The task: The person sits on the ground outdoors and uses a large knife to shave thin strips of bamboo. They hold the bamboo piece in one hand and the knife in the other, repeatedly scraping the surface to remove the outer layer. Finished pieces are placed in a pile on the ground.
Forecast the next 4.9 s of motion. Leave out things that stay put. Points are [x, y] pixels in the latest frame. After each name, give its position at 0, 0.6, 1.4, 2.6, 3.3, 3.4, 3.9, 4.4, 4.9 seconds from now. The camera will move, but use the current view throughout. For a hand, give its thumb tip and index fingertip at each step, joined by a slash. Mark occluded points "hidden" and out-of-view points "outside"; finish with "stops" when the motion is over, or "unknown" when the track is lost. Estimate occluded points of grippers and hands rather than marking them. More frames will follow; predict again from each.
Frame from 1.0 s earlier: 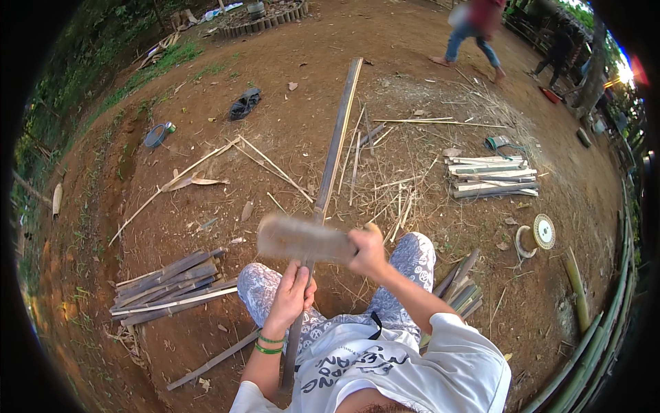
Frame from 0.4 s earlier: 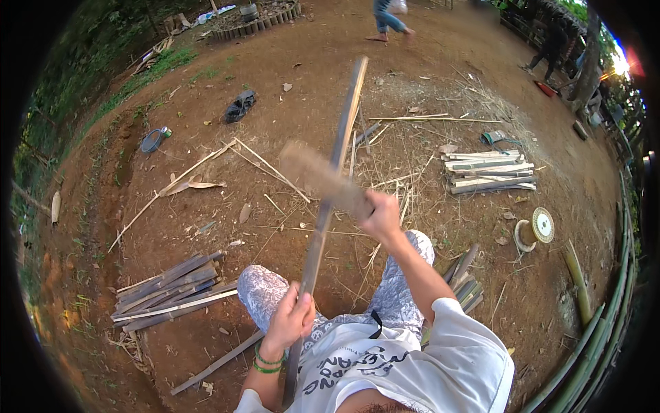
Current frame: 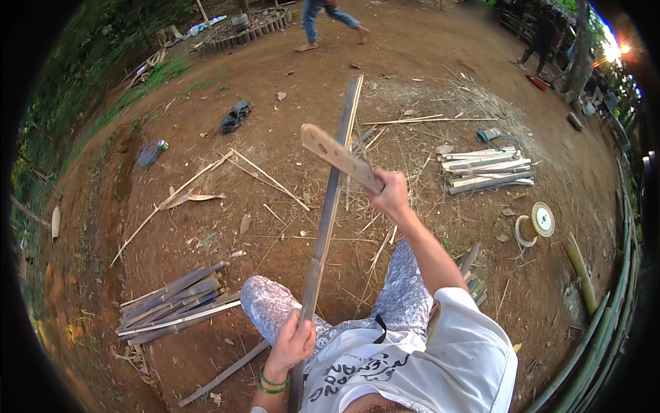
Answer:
long bamboo strip: [326, 229] [296, 238] [294, 247] [303, 253] [293, 242] [297, 233] [310, 244] [306, 258] [316, 264]
large knife with wooden handle: [345, 161] [365, 153] [287, 218] [307, 217] [317, 214] [291, 259] [304, 217] [311, 233] [375, 140]
left hand: [308, 321]/[308, 327] [284, 293]/[294, 304] [283, 272]/[300, 293] [282, 324]/[297, 343] [286, 299]/[317, 305] [288, 288]/[319, 296] [296, 298]/[317, 318] [291, 320]/[312, 340] [287, 348]/[307, 367]
right hand: [368, 189]/[370, 183] [373, 186]/[376, 186] [331, 222]/[341, 222] [355, 201]/[353, 197] [354, 237]/[354, 233] [340, 266]/[342, 260] [354, 228]/[353, 225] [356, 218]/[355, 215] [393, 164]/[393, 164]

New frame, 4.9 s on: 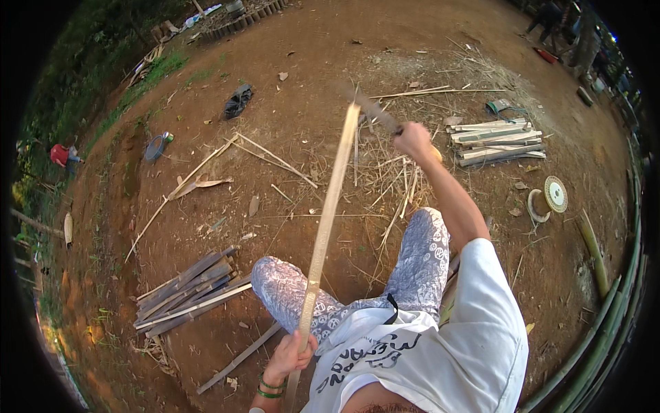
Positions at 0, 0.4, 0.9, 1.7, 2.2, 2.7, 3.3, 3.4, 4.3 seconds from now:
long bamboo strip: [322, 243] [342, 208] [317, 210] [319, 215] [314, 228] [326, 228] [313, 201] [314, 225] [237, 208]
large knife with wooden handle: [377, 113] [328, 178] [358, 197] [321, 178] [312, 201] [350, 122] [306, 230] [312, 179] [358, 124]
left hand: [295, 330]/[316, 348] [309, 287]/[315, 303] [309, 263]/[313, 278] [312, 287]/[317, 300] [301, 294]/[310, 310] [299, 312]/[311, 333] [295, 293]/[312, 317] [297, 303]/[312, 327] [236, 262]/[250, 275]
right hand: [397, 136]/[398, 135] [362, 208]/[361, 204] [358, 224]/[366, 223] [360, 189]/[371, 193] [362, 197]/[370, 199] [386, 153]/[386, 148] [358, 213]/[360, 211] [368, 179]/[370, 177] [352, 175]/[358, 185]

